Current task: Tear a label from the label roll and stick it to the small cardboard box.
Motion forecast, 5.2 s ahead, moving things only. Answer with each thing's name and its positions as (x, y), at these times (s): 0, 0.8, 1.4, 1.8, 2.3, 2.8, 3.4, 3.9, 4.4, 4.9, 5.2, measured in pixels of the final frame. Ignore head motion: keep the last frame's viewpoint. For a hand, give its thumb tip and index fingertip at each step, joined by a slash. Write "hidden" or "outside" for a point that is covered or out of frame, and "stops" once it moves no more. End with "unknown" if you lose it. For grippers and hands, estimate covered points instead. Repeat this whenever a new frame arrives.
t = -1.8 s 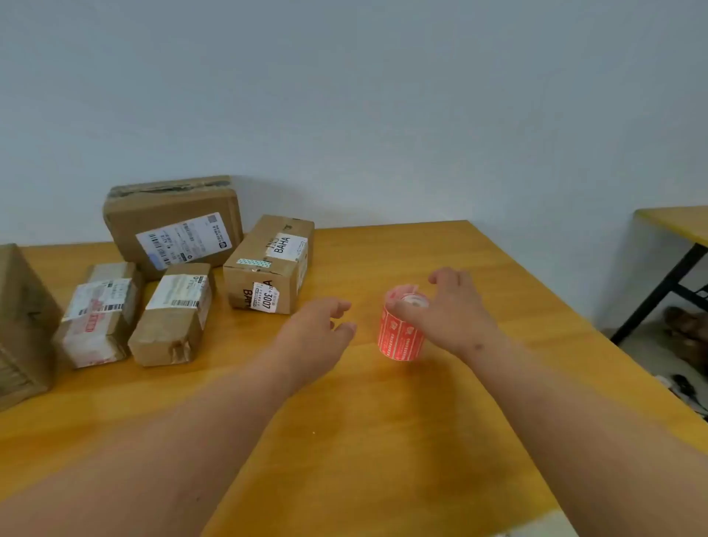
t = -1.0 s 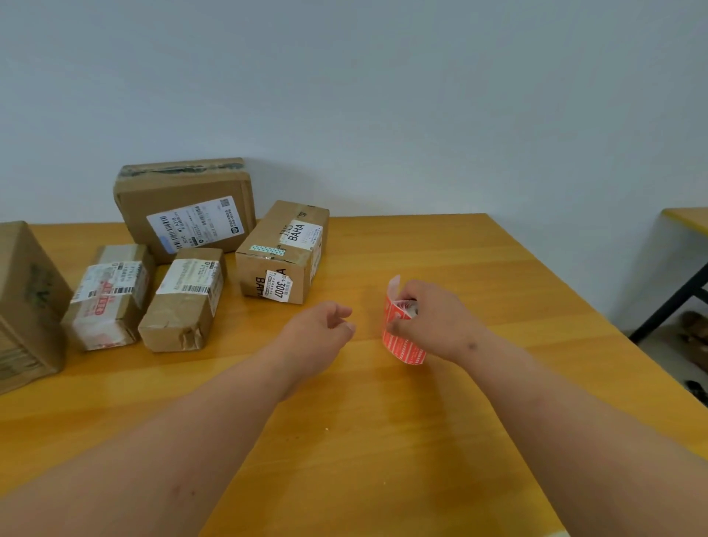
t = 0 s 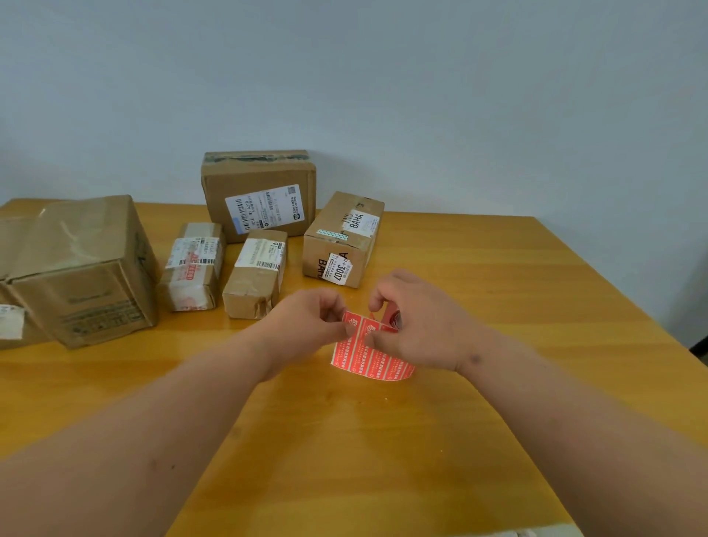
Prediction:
red label roll: (393, 322) hidden hidden hidden hidden (394, 397) stops
strip of red labels: (374, 352) (378, 377) (380, 374) (386, 359) (383, 356) (382, 355) (384, 349) (392, 360) (391, 357) (394, 360) (398, 360)
left hand: (357, 326)/(352, 327) (368, 329)/(366, 344) (368, 322)/(368, 340) (374, 311)/(371, 330) (375, 318)/(372, 335) (366, 313)/(365, 331) (370, 315)/(368, 333) (370, 307)/(365, 324) (379, 318)/(374, 330) (373, 317)/(371, 329) (381, 308)/(374, 327)
right hand: (361, 338)/(370, 309) (367, 341)/(369, 335) (370, 332)/(374, 334) (371, 334)/(380, 323) (373, 334)/(376, 326) (368, 327)/(375, 326) (369, 330)/(368, 325) (366, 333)/(383, 333) (363, 347)/(383, 341) (370, 340)/(385, 344) (369, 344)/(369, 331)

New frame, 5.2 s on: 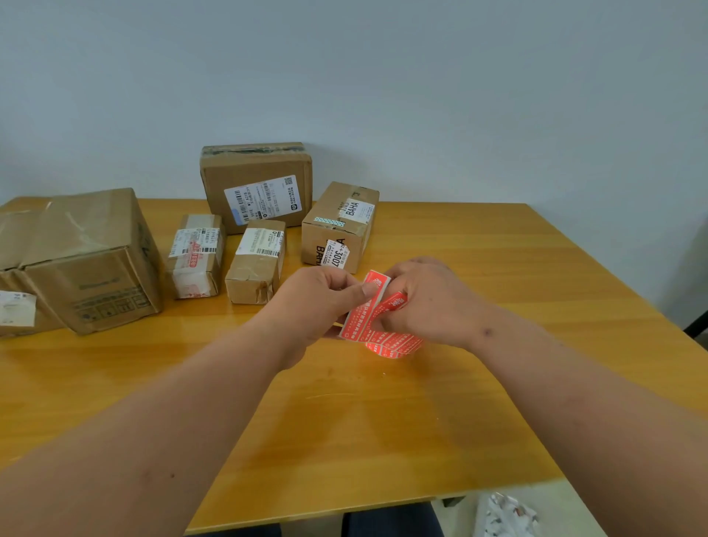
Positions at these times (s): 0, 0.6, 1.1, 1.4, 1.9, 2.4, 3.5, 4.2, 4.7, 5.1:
strip of red labels: (394, 332) (399, 337) (404, 341) (405, 340) (402, 338) (403, 337) (396, 406) stops
single red label: (364, 306) (361, 301) (365, 304) (361, 301) (348, 293) (340, 291) (343, 311) (336, 318) (328, 330) (321, 323)
left hand: (376, 284)/(371, 303) (369, 293)/(365, 302) (372, 304)/(367, 312) (365, 299)/(361, 307) (354, 293)/(352, 302) (346, 290)/(344, 299) (354, 313)/(349, 319) (341, 305)/(329, 299) (336, 299)/(336, 300) (320, 294)/(323, 304)
right hand: (366, 320)/(366, 308) (369, 313)/(372, 307) (374, 312)/(375, 311) (374, 312)/(375, 311) (368, 314)/(367, 304) (369, 313)/(368, 299) (357, 270)/(358, 284) (356, 282)/(356, 296) (341, 299)/(338, 313) (329, 297)/(332, 312)

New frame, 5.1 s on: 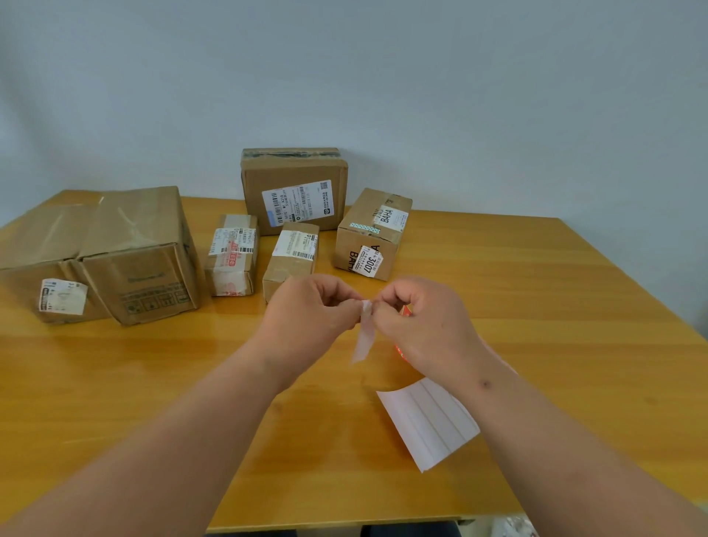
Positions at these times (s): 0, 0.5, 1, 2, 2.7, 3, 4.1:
single red label: (364, 330) (299, 286) (317, 288) (305, 272) (317, 260) (322, 265) (252, 332)
label backing paper scrap: hidden (364, 295) (360, 363) (360, 363) (360, 363) (360, 363) hidden
small cardboard box with white shipping label: (291, 258) (291, 258) (291, 258) (291, 258) (291, 250) (291, 269) (261, 374)
left hand: (364, 301)/(367, 311) (272, 278)/(273, 274) (292, 269)/(301, 266) (286, 260)/(289, 257) (324, 290)/(309, 259) (299, 298)/(298, 280) (207, 291)/(226, 337)
right hand: (372, 304)/(375, 319) (398, 297)/(399, 310) (377, 313)/(395, 334) (312, 280)/(320, 270) (335, 266)/(331, 272) (339, 271)/(336, 277) (282, 334)/(282, 338)

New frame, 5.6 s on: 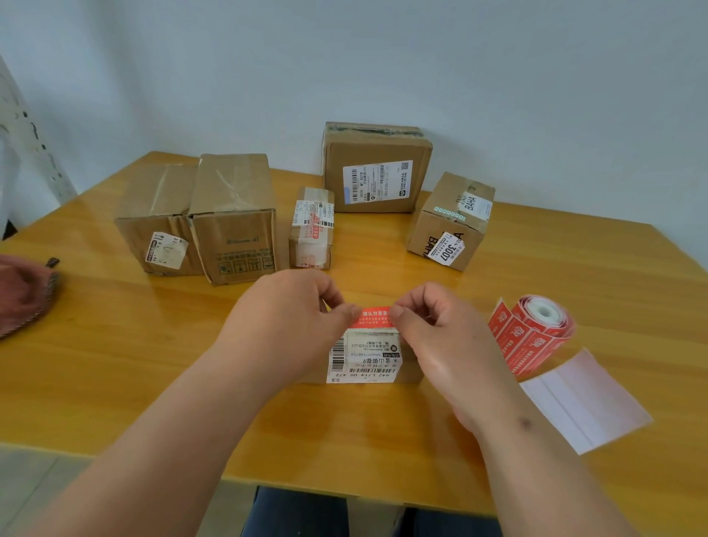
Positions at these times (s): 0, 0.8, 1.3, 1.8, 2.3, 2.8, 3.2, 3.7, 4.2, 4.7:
single red label: (374, 317) (363, 331) stops
left hand: (362, 298)/(348, 312) (364, 318)/(369, 302) (352, 317)/(360, 301) (355, 318)/(355, 299) (356, 316)/(351, 295) (347, 323)/(342, 301) (337, 318)/(340, 292) (339, 324)/(335, 275) (328, 322)/(329, 266) (337, 298)/(328, 257)
right hand: (392, 300)/(392, 314) (383, 313)/(384, 322) (383, 313)/(378, 323) (387, 314)/(382, 318) (381, 313)/(382, 318) (380, 309)/(390, 313) (402, 312)/(410, 276) (403, 318)/(414, 289) (395, 322)/(409, 291) (395, 307)/(402, 300)

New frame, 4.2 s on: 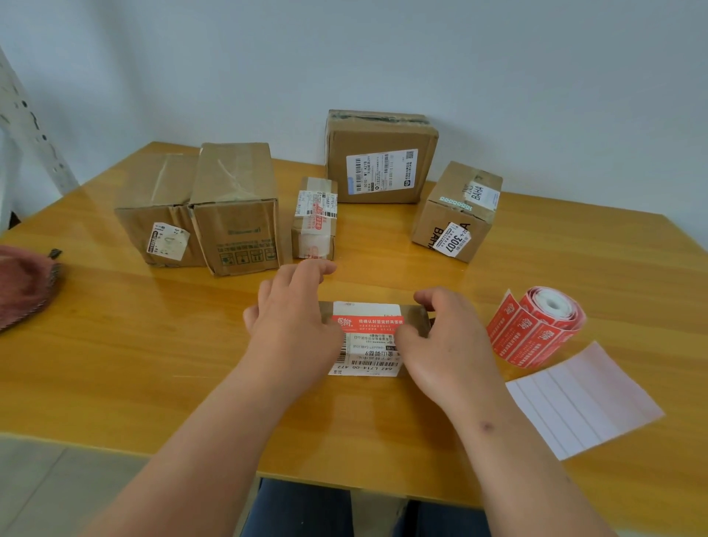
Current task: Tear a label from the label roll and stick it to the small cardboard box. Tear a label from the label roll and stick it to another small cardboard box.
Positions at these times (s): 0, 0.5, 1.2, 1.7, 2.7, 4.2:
strip of red labels: (583, 400) (583, 400) (583, 400) (583, 400) (583, 400) (506, 372)
single red label: (368, 324) (368, 324) (368, 324) (367, 325) (392, 275) hidden
small cardboard box with white shipping label: (358, 340) (358, 340) (358, 340) (362, 340) (365, 303) (371, 308)
left hand: (331, 314)/(332, 257) (340, 289)/(331, 248) (328, 313)/(333, 260) (350, 375)/(349, 292) (322, 252)/(307, 269) (498, 325)/(500, 330)
right hand: (400, 314)/(413, 282) (400, 299)/(406, 292) (415, 302)/(409, 296) (388, 363)/(400, 292) (423, 276)/(429, 271) (519, 335)/(530, 357)

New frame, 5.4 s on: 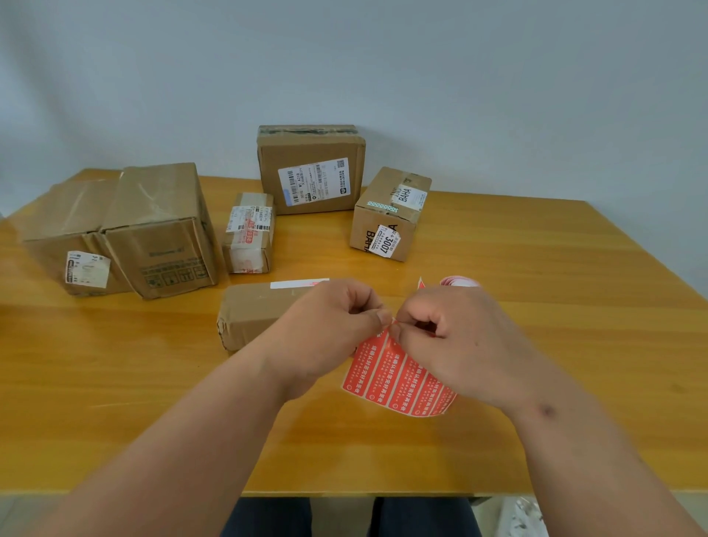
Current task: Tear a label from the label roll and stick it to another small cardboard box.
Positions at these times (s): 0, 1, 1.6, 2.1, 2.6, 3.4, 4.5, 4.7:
strip of red labels: (400, 374) (404, 361) (415, 362) (421, 369) (422, 367) (428, 367) (436, 377) (433, 374)
single red label: hidden (368, 341) (372, 335) (377, 337) (378, 331) (386, 326) (389, 314) (385, 309)
left hand: (388, 310)/(380, 333) (395, 295)/(391, 318) (390, 307)/(383, 320) (392, 326)/(392, 322) (392, 317)/(395, 299) (395, 322)/(392, 292) (395, 307)/(387, 279) (390, 306)/(381, 278)
right hand: (391, 319)/(424, 343) (381, 343)/(402, 337) (382, 332)/(409, 337) (385, 340)/(401, 345) (382, 340)/(404, 336) (391, 333)/(413, 347) (400, 329)/(427, 343) (395, 327)/(423, 340)

